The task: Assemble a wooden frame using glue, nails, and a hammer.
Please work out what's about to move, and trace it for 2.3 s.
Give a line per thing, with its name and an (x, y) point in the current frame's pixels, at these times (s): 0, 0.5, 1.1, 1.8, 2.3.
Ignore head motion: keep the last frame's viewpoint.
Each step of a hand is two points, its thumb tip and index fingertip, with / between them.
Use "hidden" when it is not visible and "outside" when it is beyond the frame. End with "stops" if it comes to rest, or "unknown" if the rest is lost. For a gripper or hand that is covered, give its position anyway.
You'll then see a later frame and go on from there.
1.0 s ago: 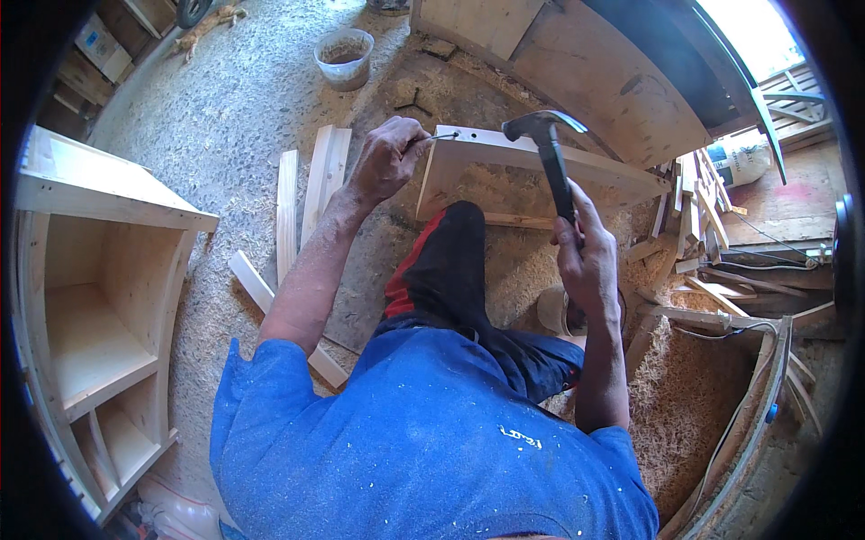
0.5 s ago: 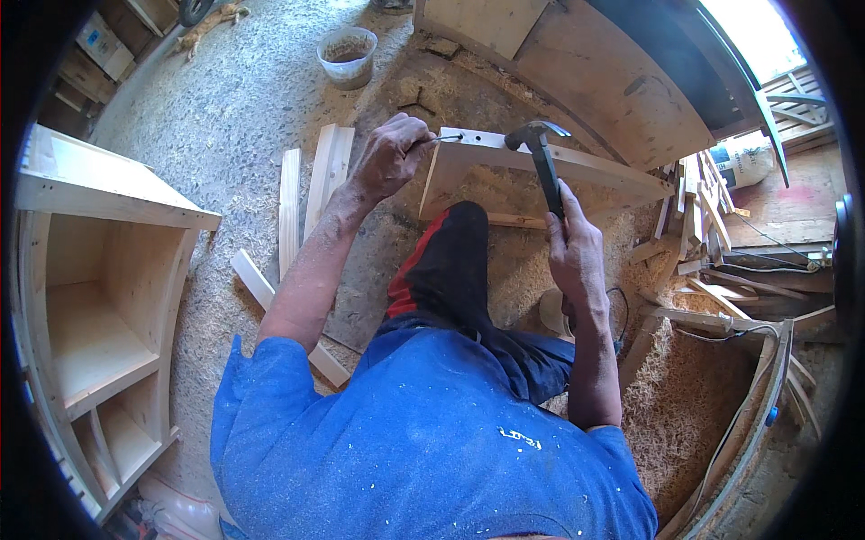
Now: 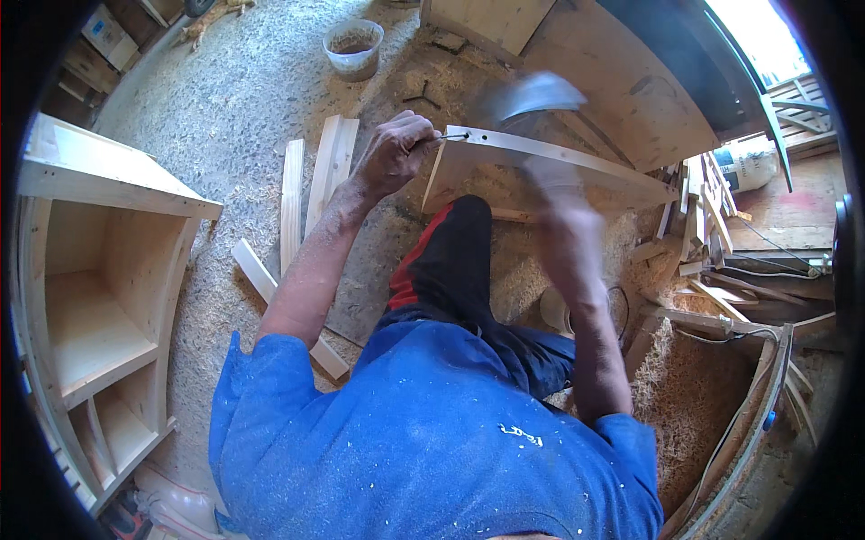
claw hammer with black handle: (543, 132) (513, 163) (596, 240) (571, 327) (533, 309)
wooden frame: (546, 157) (546, 157) (546, 157) (578, 167) (561, 165)
long thin metal nail: (453, 136) (453, 137) (552, 249) hidden hidden
left hand: (435, 141)/(429, 140) (437, 142)/(431, 144) (535, 246)/(555, 201) (503, 162)/(499, 129) (582, 189)/(568, 164)
right hand: (543, 205)/(542, 173) (530, 209)/(536, 174) (562, 262)/(554, 268) (567, 338)/(573, 335) (528, 329)/(541, 321)

